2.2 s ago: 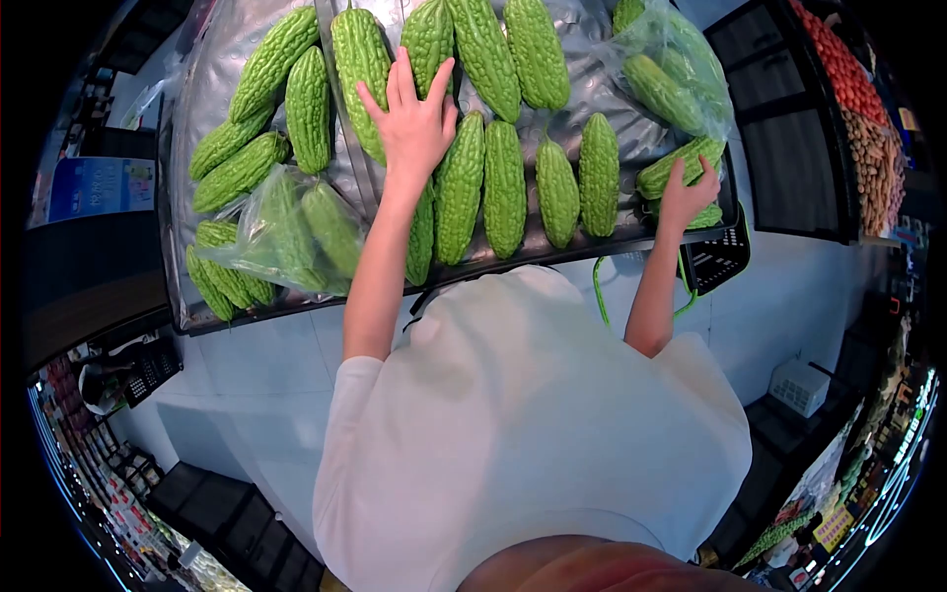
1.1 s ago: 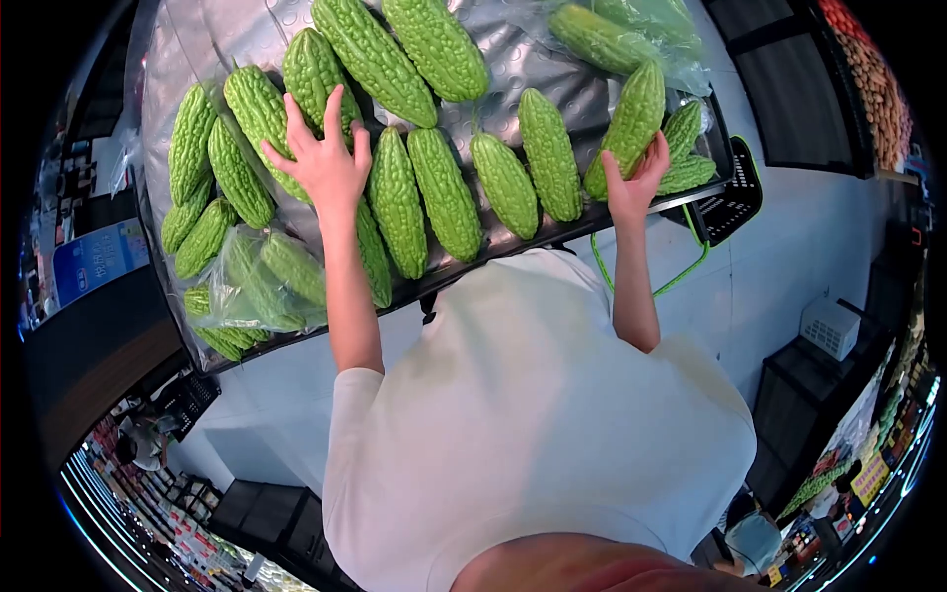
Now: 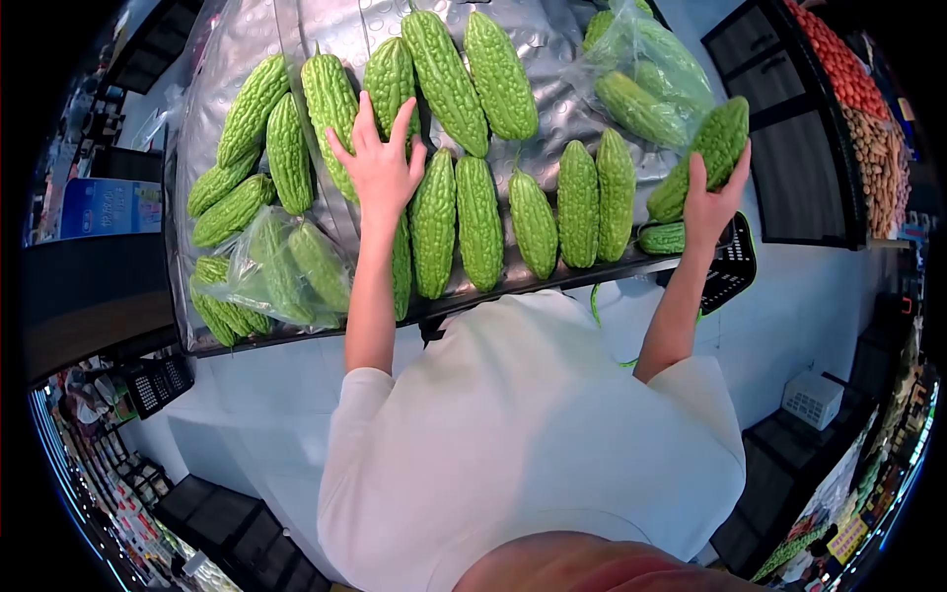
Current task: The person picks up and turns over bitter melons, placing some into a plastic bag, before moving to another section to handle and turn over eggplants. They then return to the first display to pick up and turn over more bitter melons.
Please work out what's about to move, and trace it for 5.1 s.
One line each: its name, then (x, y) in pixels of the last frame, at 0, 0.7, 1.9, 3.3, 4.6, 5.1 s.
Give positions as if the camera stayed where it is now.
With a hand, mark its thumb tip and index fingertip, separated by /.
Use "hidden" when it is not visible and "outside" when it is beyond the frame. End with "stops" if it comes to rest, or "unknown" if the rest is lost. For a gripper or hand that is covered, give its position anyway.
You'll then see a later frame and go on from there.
long darker green bitter melon: (703, 157) (552, 71) stops
small green bitter melon: (666, 238) (666, 238) (683, 226) (647, 189) stops
left hand: (417, 140)/(414, 101) (418, 138)/(413, 101) (418, 136)/(415, 101) (417, 136)/(410, 104) (325, 285)/(331, 270) (408, 288)/(377, 265)
right hand: (696, 154)/(744, 141) (550, 61)/(565, 21) (696, 199)/(736, 202) (704, 236)/(690, 232) (630, 218)/(605, 213) (581, 216)/(542, 216)

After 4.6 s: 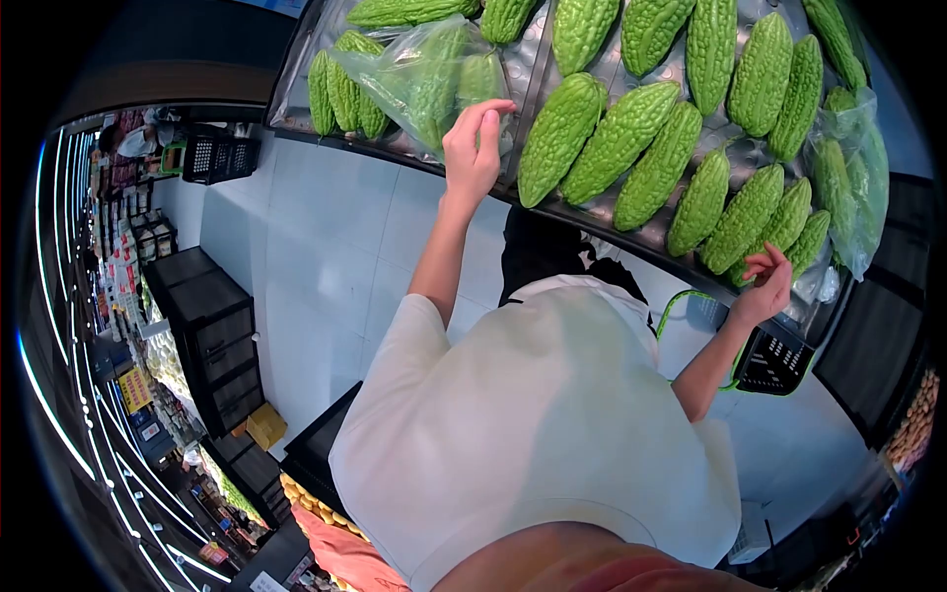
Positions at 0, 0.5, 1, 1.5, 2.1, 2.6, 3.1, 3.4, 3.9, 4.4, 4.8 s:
left hand: (498, 116)/(511, 108) (561, 177)/(549, 136) (460, 185)/(471, 183) (344, 206)/(351, 228) (311, 193)/(321, 220) (358, 125)/(355, 156) (320, 102)/(330, 125) (276, 94)/(289, 86) (311, 89)/(303, 53) stops
right hand: (786, 264)/(768, 243) (764, 230)/(728, 204) (716, 226)/(713, 214) (509, 247)/(503, 259) (484, 198)/(480, 191) (508, 208)/(508, 196) (506, 217)/(507, 207) (411, 195)/(418, 205) (315, 109)/(317, 112) (312, 118)/(320, 112) (310, 129)/(320, 123)

